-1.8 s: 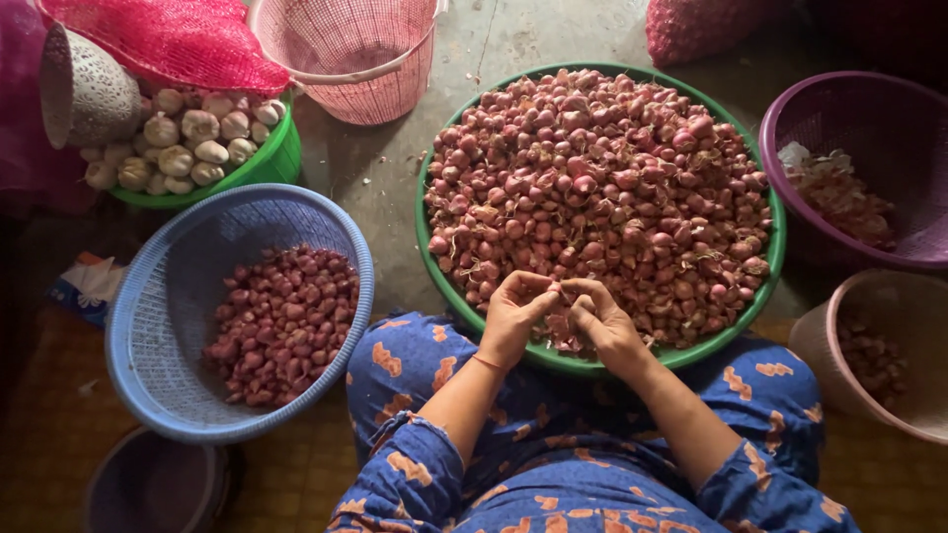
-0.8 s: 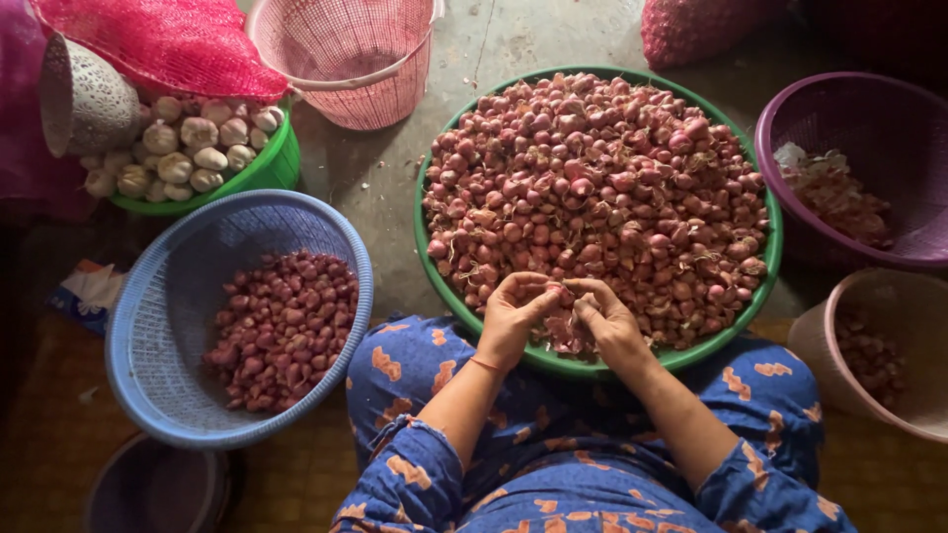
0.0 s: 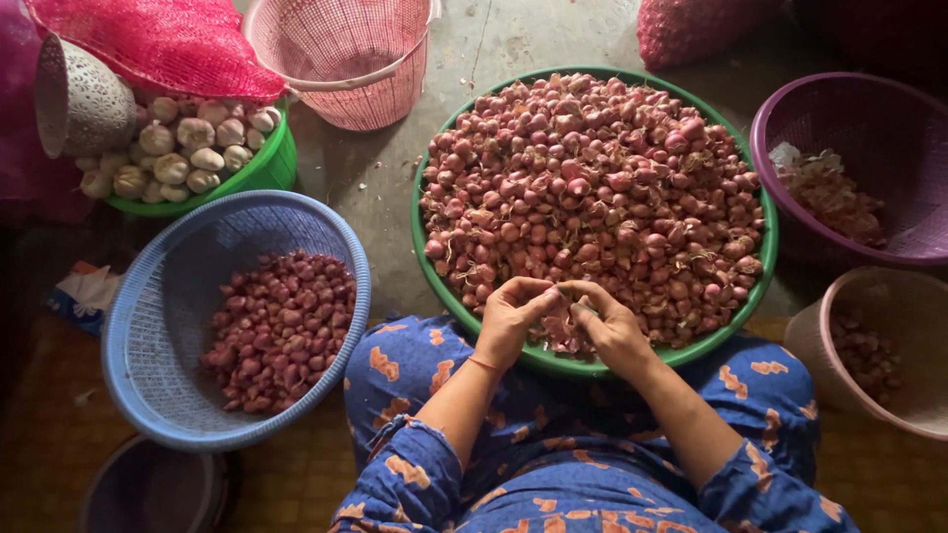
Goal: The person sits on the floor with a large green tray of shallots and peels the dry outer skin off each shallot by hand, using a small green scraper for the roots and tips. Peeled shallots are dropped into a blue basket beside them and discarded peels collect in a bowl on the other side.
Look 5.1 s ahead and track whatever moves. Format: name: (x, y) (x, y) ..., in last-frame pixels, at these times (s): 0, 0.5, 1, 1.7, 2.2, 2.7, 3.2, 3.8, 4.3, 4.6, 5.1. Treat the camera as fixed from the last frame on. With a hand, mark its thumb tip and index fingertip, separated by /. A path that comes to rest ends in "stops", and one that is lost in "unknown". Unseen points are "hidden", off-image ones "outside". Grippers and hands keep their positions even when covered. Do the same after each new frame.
small green scraper: (584, 306) (583, 308) (591, 302) (624, 272) (594, 276) (586, 292) (586, 309) (610, 303) (588, 294) (585, 295) (570, 289)
shallot with a long dry stem: hidden hidden hidden hidden (567, 278) (559, 288) (559, 295) (566, 303) hidden hidden hidden
left hand: (549, 295)/(549, 285) (547, 294)/(541, 280) (548, 297)/(549, 276) (540, 291)/(542, 288) (562, 293)/(564, 278) (559, 293)/(556, 283) (563, 303)/(554, 295) (558, 298)/(569, 293) (466, 298)/(463, 297) (474, 280)/(472, 274) (527, 294)/(525, 277)
right hand: (574, 310)/(560, 290) (572, 312)/(562, 288) (588, 298)/(576, 279) (600, 273)/(608, 245) (570, 281)/(575, 272) (585, 297)/(576, 271) (576, 307)/(568, 289) (587, 309)/(599, 259) (570, 300)/(566, 275) (566, 297)/(565, 271) (547, 296)/(545, 281)

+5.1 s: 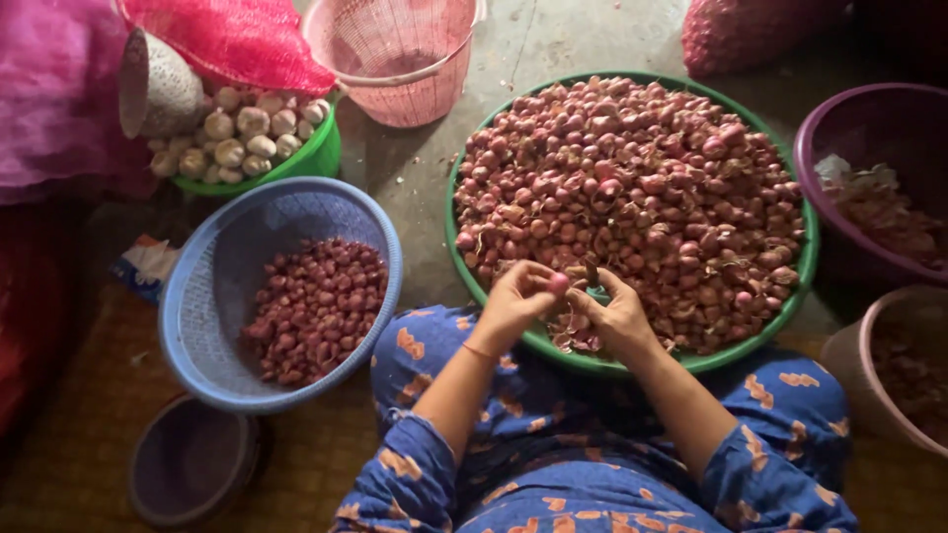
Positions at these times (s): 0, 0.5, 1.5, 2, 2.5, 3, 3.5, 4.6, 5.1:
small green scraper: (597, 292) (597, 299) (602, 314) (609, 326) (604, 315) (613, 305) (602, 318) (610, 289) (601, 296)
round purple-pink shallot: (558, 283) (560, 286) (572, 299) (568, 302) (567, 297) (587, 301) (576, 305) hidden hidden
reddish shallot: hidden hidden hidden hidden hidden hidden hidden (563, 266) (576, 286)
left hand: (553, 294)/(552, 277) (559, 293)/(564, 276) (571, 310)/(571, 282) (574, 313)/(568, 289) (570, 306)/(564, 284) (571, 306)/(575, 287) (559, 295)/(573, 288) (556, 248)/(559, 250) (558, 282)/(560, 281)
right hand: (573, 297)/(572, 282) (591, 306)/(579, 277) (595, 316)/(582, 292) (603, 311)/(586, 294) (597, 311)/(580, 295) (590, 305)/(588, 303) (593, 318)/(578, 295) (581, 292)/(590, 272) (595, 300)/(586, 271)

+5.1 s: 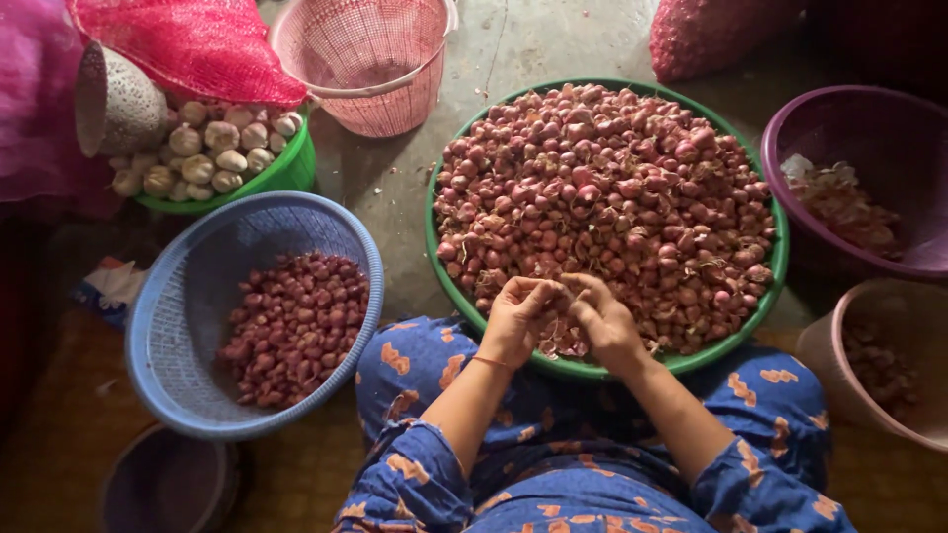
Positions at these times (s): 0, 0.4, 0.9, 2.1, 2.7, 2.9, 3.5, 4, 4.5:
small green scraper: (584, 299) (581, 310) (587, 308) (604, 303) (592, 318) (590, 321) (590, 319) (601, 320) (607, 307)
reddish shallot: (558, 290) (558, 294) (568, 307) (574, 310) (564, 299) stops
left hand: (541, 287)/(543, 287) (553, 296)/(552, 291) (571, 318)/(565, 306) (563, 311)/(566, 301) (553, 300)/(554, 289) (562, 301)/(559, 288) (549, 299)/(549, 283) (554, 298)/(558, 285) (551, 301)/(557, 299)
right hand: (577, 304)/(568, 275) (571, 310)/(564, 284) (580, 306)/(571, 298) (585, 302)/(581, 293) (590, 306)/(575, 293) (587, 312)/(572, 297) (581, 310)/(568, 297) (596, 300)/(581, 290) (591, 301)/(588, 289)

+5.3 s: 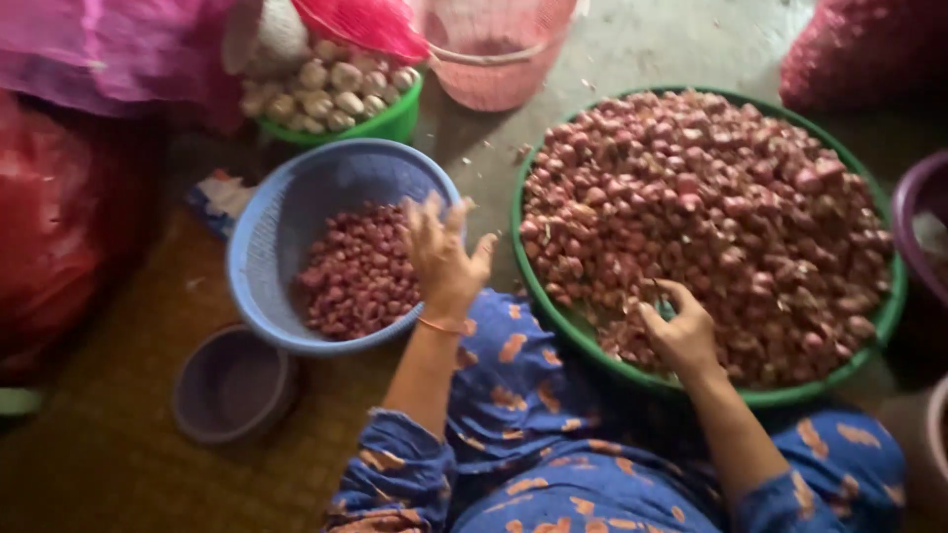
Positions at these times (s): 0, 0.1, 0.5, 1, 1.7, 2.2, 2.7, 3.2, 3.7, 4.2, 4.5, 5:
small green scraper: (664, 306) (663, 309) (657, 320) (652, 316) (634, 328) (651, 328) (659, 325) (647, 333) (668, 329) (651, 344) (908, 424) (690, 330)
reddish shallot: (431, 252) (402, 243) hidden hidden hidden hidden hidden hidden hidden hidden hidden hidden
left hand: (488, 239)/(476, 223) (508, 248)/(495, 223) (564, 292)/(564, 289) (614, 309)/(616, 308) (613, 312)/(613, 310) (619, 326)/(621, 322) (615, 319)/(616, 312) (615, 311)/(608, 313) (625, 322)/(617, 310) (618, 325)/(611, 318) (592, 289)/(591, 280) (568, 283)/(569, 281)
right hand: (641, 305)/(652, 283) (641, 306)/(651, 286) (635, 318)/(642, 298) (631, 310)/(628, 300) (624, 324)/(618, 312) (626, 320)/(630, 319) (631, 320)/(637, 302) (618, 331)/(622, 312) (641, 326)/(646, 306) (635, 344)/(642, 324) (879, 398)/(917, 389) (670, 323)/(681, 298)

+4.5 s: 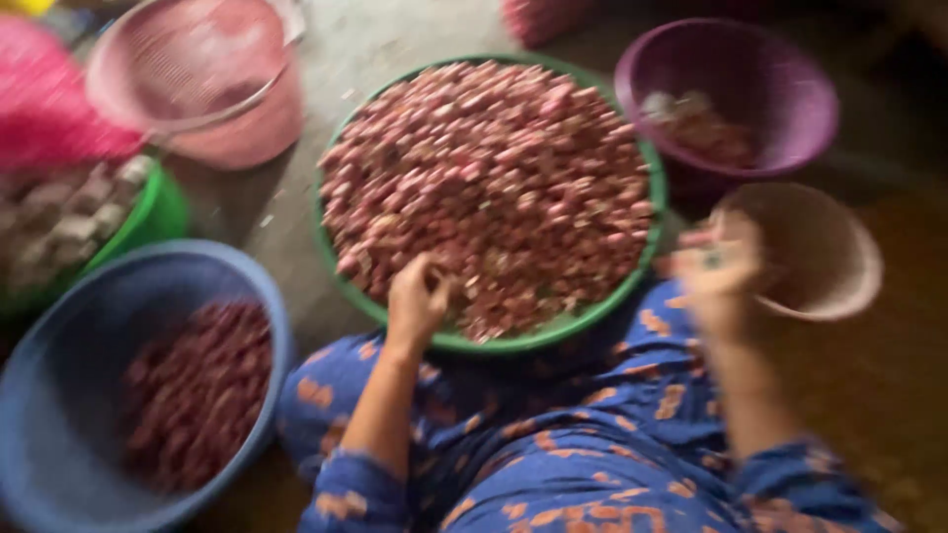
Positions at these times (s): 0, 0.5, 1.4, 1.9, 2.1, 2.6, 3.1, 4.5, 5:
small green scraper: (711, 259) (541, 272) (511, 279) (511, 274) (498, 283) (505, 282) (510, 282) (490, 293) (502, 290)
left hand: (449, 280)/(444, 272) (431, 283)/(431, 281) (475, 288)/(468, 277) (477, 283)/(474, 279) (469, 280)/(468, 279) (476, 284)/(476, 281) (414, 299)/(413, 296) (475, 290)/(467, 288) (473, 284)/(472, 279)
right hand: (686, 250)/(703, 231) (523, 274)/(520, 249) (489, 285)/(481, 268) (496, 272)/(485, 269) (492, 289)/(480, 273) (499, 281)/(490, 274) (505, 278)/(494, 258) (487, 297)/(475, 286) (498, 288)/(484, 273)

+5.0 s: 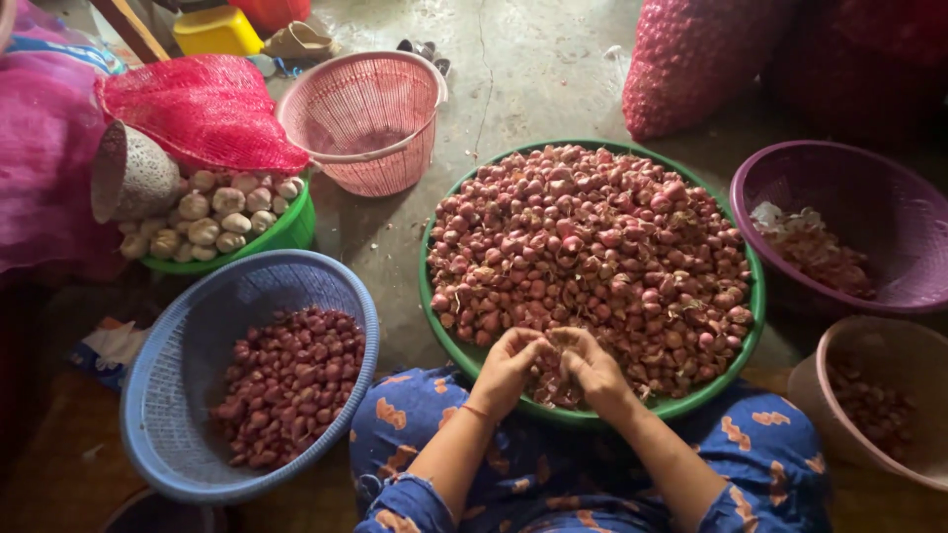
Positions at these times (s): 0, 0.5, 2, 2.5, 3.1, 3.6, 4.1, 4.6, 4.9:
small green scraper: (570, 360) (568, 357) (572, 359) (578, 355) (578, 369) (585, 373) (570, 361) (583, 367) (582, 369)

